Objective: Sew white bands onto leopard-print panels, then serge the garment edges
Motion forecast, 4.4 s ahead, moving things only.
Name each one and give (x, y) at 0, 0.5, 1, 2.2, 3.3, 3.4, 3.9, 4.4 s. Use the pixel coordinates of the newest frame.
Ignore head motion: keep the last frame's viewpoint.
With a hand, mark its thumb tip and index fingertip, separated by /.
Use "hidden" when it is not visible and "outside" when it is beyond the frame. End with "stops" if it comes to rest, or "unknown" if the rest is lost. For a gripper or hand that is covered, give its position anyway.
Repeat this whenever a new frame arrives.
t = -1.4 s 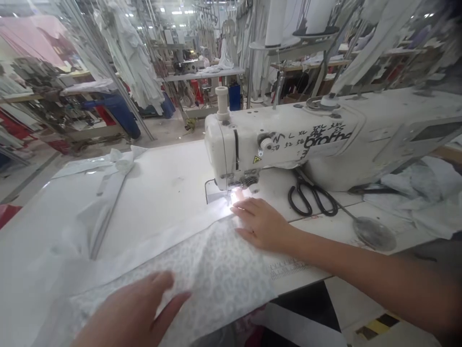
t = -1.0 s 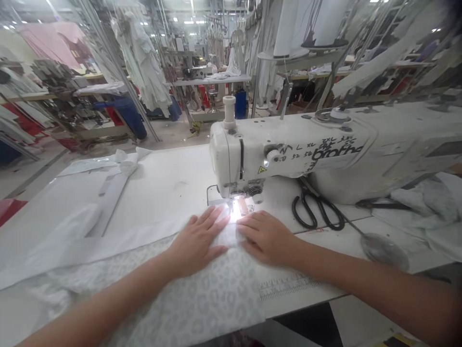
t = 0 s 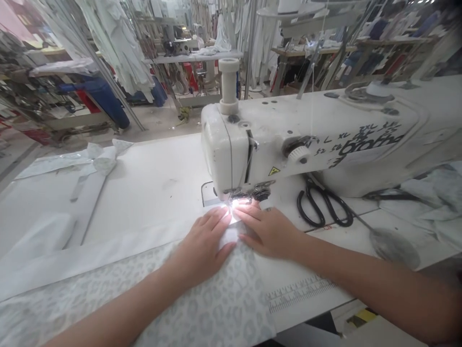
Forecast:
leopard-print panel with white band: (173, 299) (175, 302) (174, 306) (178, 310) (168, 311) (167, 312) (160, 316) outside
black scissors: (322, 202) (322, 202) (322, 202) (322, 202) (322, 202) (322, 202) (315, 199) outside
left hand: (231, 243)/(234, 218) (232, 242)/(236, 218) (232, 243)/(238, 220) (233, 242)/(239, 219) (226, 227)/(233, 212) (226, 228)/(232, 213) (216, 199)/(219, 201) (223, 244)/(212, 248)
right hand: (242, 234)/(235, 214) (244, 239)/(236, 217) (251, 228)/(243, 216) (253, 235)/(242, 223) (250, 229)/(242, 212) (252, 222)/(248, 212) (317, 211)/(327, 205) outside

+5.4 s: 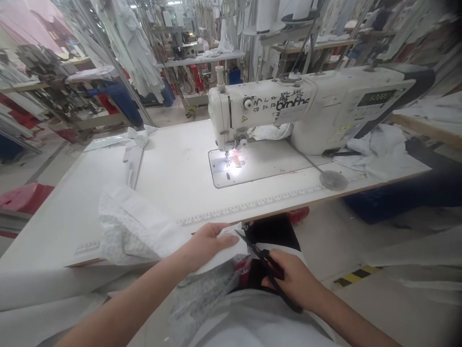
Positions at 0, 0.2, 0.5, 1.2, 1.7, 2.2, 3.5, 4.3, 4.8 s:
leopard-print panel with white band: (148, 236) (152, 233) (152, 229) (151, 230) (154, 227) (150, 220) (171, 264) (211, 303) hidden
black scissors: (267, 265) (268, 260) (268, 259) (256, 253) (270, 206) (285, 157) stops
left hand: (240, 237)/(244, 235) (243, 236)/(245, 238) (224, 218)/(224, 224) (232, 227)/(230, 232) (213, 189)/(216, 186) (218, 201)/(219, 198) (227, 232)/(230, 226) (228, 304)/(231, 289) (166, 295)/(168, 284)
right hand: (265, 276)/(277, 274) (263, 271)/(274, 271) (267, 273)/(277, 269) (255, 269)/(268, 266) (270, 218)/(277, 212) (241, 228)/(241, 233) (238, 237)/(238, 252) (253, 252)/(246, 255) (242, 258)/(235, 262)

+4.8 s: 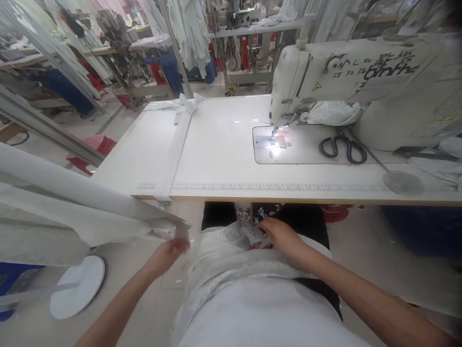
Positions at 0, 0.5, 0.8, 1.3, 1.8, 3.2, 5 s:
leopard-print panel with label: (227, 255) (225, 261) (225, 224) (229, 194) (254, 185) (248, 164) (230, 176)
white fabric band: (318, 248) (318, 248) (318, 248) (318, 248) (318, 248) (328, 189) (276, 174)
left hand: (196, 238)/(197, 232) (201, 257)/(196, 256) (182, 212)/(172, 215) (253, 166)/(255, 153) (260, 156)/(264, 156) (282, 208)/(279, 213) (267, 143)/(265, 148)
right hand: (266, 232)/(258, 233) (258, 249)/(262, 249) (268, 214)/(277, 217) (264, 239)/(262, 231) (288, 234)/(276, 233) (317, 193)/(313, 201) unknown

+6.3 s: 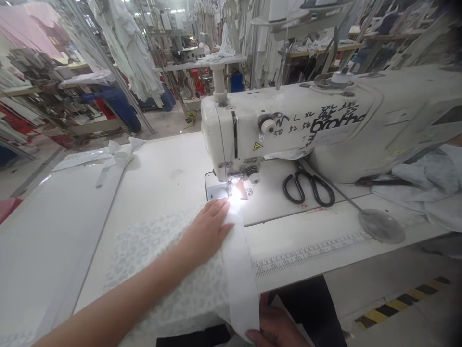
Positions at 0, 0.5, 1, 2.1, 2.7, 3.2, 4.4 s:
leopard-print panel with label: (177, 280) (181, 271) (174, 263) (183, 256) (170, 253) (164, 254) (179, 227)
white fabric band: (240, 270) (239, 260) (241, 268) (239, 254) (241, 259) (237, 266) (238, 243)
left hand: (232, 223)/(233, 205) (230, 215)/(232, 198) (232, 234)/(235, 215) (165, 222)/(162, 205) (216, 251)/(219, 236) (235, 279)/(239, 249) (240, 314)/(247, 270)
right hand: (249, 334)/(243, 341) (246, 321)/(241, 328) (250, 333)/(241, 333) (266, 342)/outside outside/(252, 343) (266, 342)/outside (275, 324)/(265, 315)

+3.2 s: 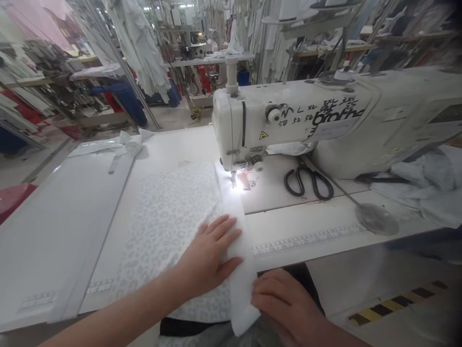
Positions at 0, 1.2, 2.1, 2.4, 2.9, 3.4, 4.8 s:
leopard-print panel with label: (173, 231) (186, 210) (193, 215) (193, 211) (192, 212) (187, 215) (187, 199)
white fabric band: (238, 246) (240, 227) (244, 233) (245, 231) (244, 232) (244, 231) (226, 194)
left hand: (236, 258)/(241, 233) (240, 286)/(247, 250) (258, 304)/(267, 302) (257, 305)/(269, 302) (261, 305)/(270, 299) (252, 279)/(256, 277) (226, 187)/(230, 182)
right hand: (262, 306)/(253, 311) (270, 297)/(262, 290) (268, 304)/(268, 312) (267, 303)/(267, 311) (277, 306)/(270, 310) (269, 297)/(264, 300) (238, 195)/(239, 202)

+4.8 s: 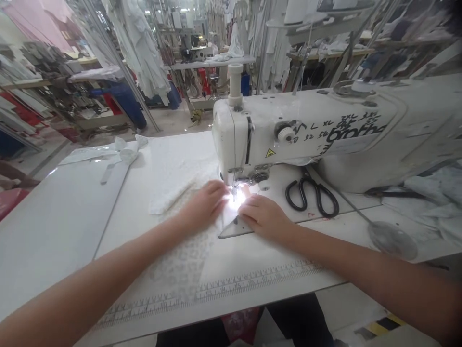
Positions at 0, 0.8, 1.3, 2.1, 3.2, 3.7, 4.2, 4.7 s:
leopard-print panel with label: (184, 217) (181, 202) (186, 189) (184, 186) (108, 250) (102, 222) (119, 206) (123, 209)
white fabric band: (227, 210) (229, 195) (225, 189) (222, 186) (82, 306) (125, 243) (144, 223) (143, 220)
left hand: (227, 202)/(231, 196) (231, 231)/(241, 218) (229, 210)/(236, 199) (227, 208)/(234, 197) (166, 243)/(172, 224) (220, 197)/(219, 184) (229, 211)/(237, 206) (228, 210)/(236, 202)
right hand: (241, 212)/(241, 219) (252, 220)/(241, 220) (251, 212)/(241, 206) (252, 208)/(246, 206) outside/(165, 272) (242, 247)/(237, 221) (248, 233)/(239, 211) (246, 228)/(237, 206)

